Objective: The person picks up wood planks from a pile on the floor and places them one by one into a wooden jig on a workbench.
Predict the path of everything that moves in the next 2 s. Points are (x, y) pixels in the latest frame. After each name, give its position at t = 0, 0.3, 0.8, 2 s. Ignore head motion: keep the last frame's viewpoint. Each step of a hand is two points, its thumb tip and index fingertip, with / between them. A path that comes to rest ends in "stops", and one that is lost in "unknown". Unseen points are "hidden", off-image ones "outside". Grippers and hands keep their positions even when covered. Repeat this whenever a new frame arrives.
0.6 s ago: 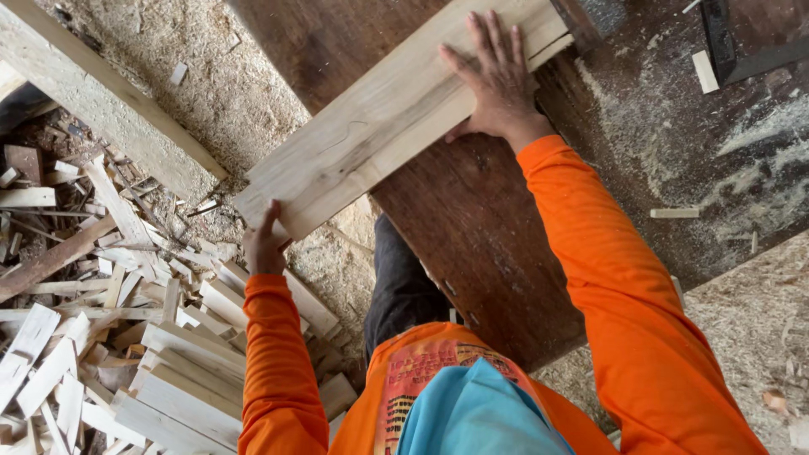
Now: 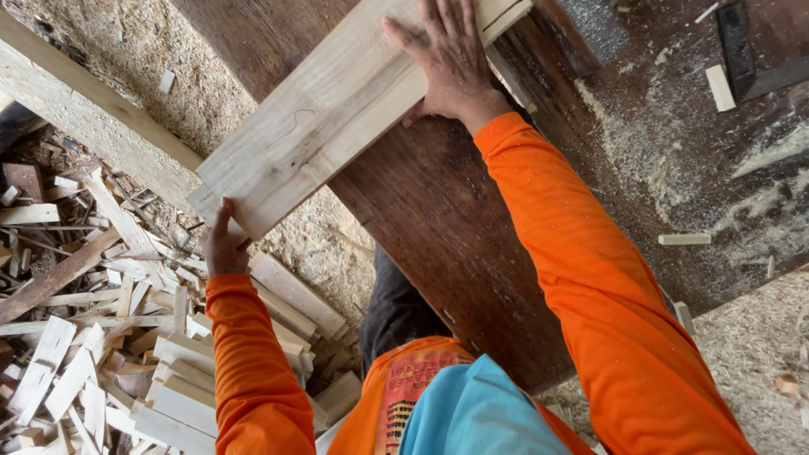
stack of pale wood planks: (351, 104) (317, 83) (223, 14) (369, 191)
left hand: (225, 203)/(232, 201) (203, 180)/(213, 181) (145, 106)/(111, 110) (197, 310)/(239, 293)
right hand: (409, 120)/(385, 16) (388, 97)/outside outside (553, 205)/(571, 185)

